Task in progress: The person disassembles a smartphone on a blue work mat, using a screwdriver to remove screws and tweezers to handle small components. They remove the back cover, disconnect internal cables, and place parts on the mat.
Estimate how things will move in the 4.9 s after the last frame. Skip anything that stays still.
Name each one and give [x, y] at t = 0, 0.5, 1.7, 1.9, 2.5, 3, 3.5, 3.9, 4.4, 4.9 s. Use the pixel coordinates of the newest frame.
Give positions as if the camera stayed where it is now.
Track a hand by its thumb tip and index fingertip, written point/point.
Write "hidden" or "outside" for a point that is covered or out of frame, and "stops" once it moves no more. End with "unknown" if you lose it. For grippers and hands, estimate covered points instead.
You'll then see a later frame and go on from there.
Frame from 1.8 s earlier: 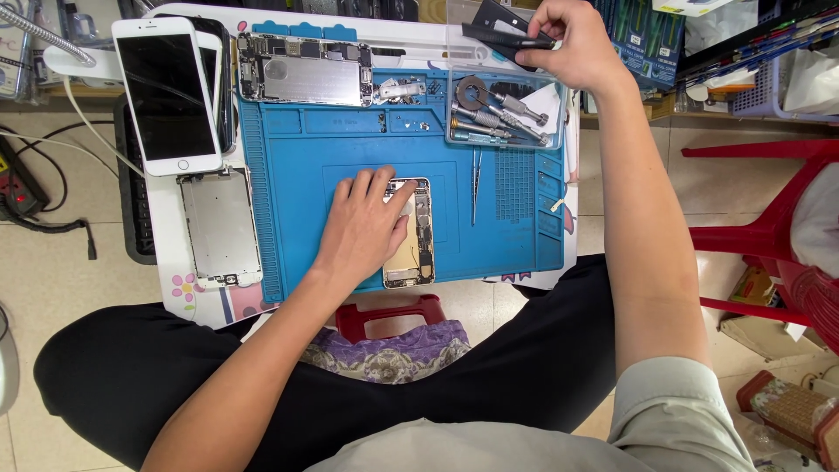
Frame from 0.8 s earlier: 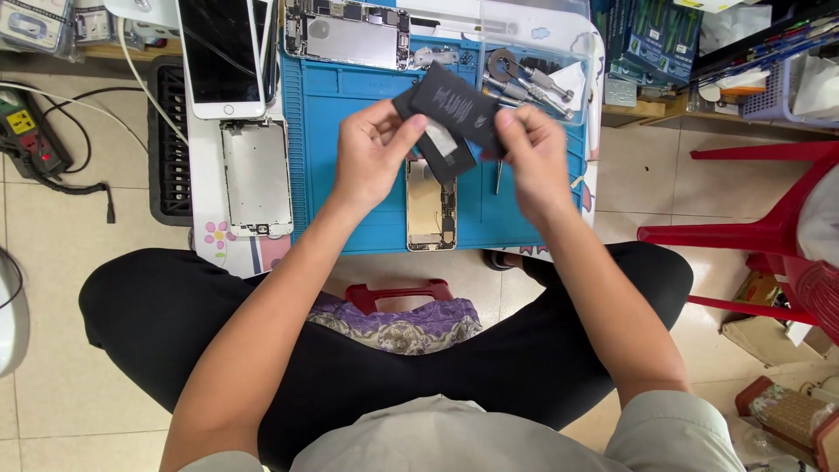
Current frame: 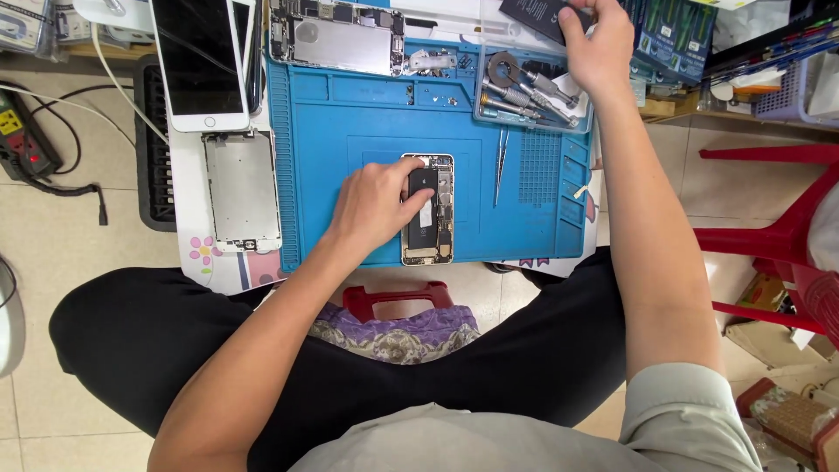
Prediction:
black battery with white sticker: [423, 208] [421, 218] [420, 213] [420, 212] [422, 204] [195, 55] [174, 56] [192, 44] [197, 64] [197, 64]
opened gold phone body: [429, 210] [429, 210] [427, 211] [427, 211] [430, 200] [213, 45] [194, 55] [208, 49] [207, 68] [207, 68]
opened silver phone body: [337, 39] [337, 39] [337, 39] [337, 39] [337, 39] [337, 39] [324, 35] [337, 34] [451, 187] [441, 207]
left hand: [430, 192]/[421, 163] [436, 198]/[425, 173] [411, 236]/[405, 205] [416, 235]/[410, 205] [432, 226]/[416, 183] [176, 76]/[98, 43] [272, 85]/[171, 34] [257, 104]/[194, 36] [363, 129]/[321, 83] [429, 213]/[423, 168]
right hand: [570, 9]/[570, 3] [561, 17]/outside [411, 252]/[448, 212] [400, 264]/[448, 205] [403, 249]/[460, 192] [180, 98]/[260, 22] [314, 60]/outside [362, 86]/outside [425, 219]/[471, 168] [447, 223]/[468, 163]

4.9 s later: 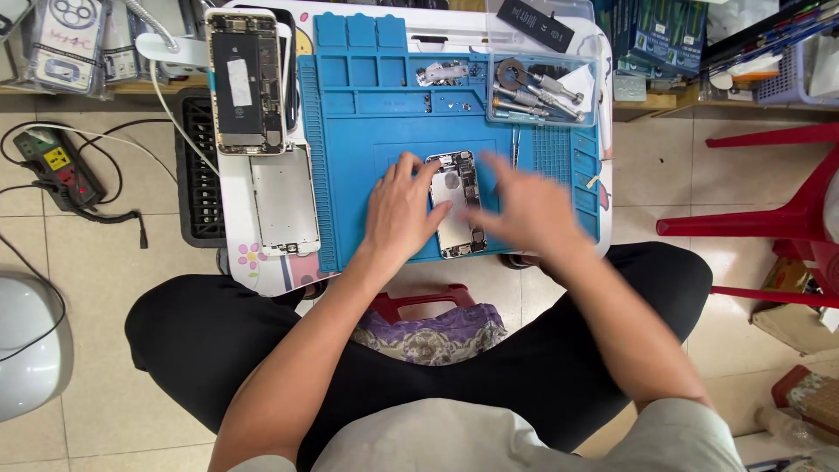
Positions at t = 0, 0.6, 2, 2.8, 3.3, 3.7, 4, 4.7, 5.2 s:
opened silver phone body: [456, 203] [460, 202] [440, 215] [441, 216] [441, 216] [441, 216] [441, 216] [434, 214] [434, 206]
silver precision screwdriver: hidden [552, 88] [450, 126] [524, 119] [474, 146] [467, 151] [463, 154] hidden hidden
left hand: [445, 210]/[437, 169] [459, 209]/[447, 163] [442, 200]/[444, 169] [443, 207]/[445, 167] [440, 205]/[441, 170] [439, 206]/[441, 171] [440, 208]/[441, 172] [449, 277]/[451, 198] [448, 269]/[451, 193]
right hand: [463, 217]/[479, 161] [560, 91]/[560, 84] [459, 133]/[468, 131] [514, 125]/[516, 116] [460, 153]/[462, 149] [455, 160]/[456, 151] [451, 163]/[454, 152] [444, 145]/[445, 147] [462, 142]/[456, 129]

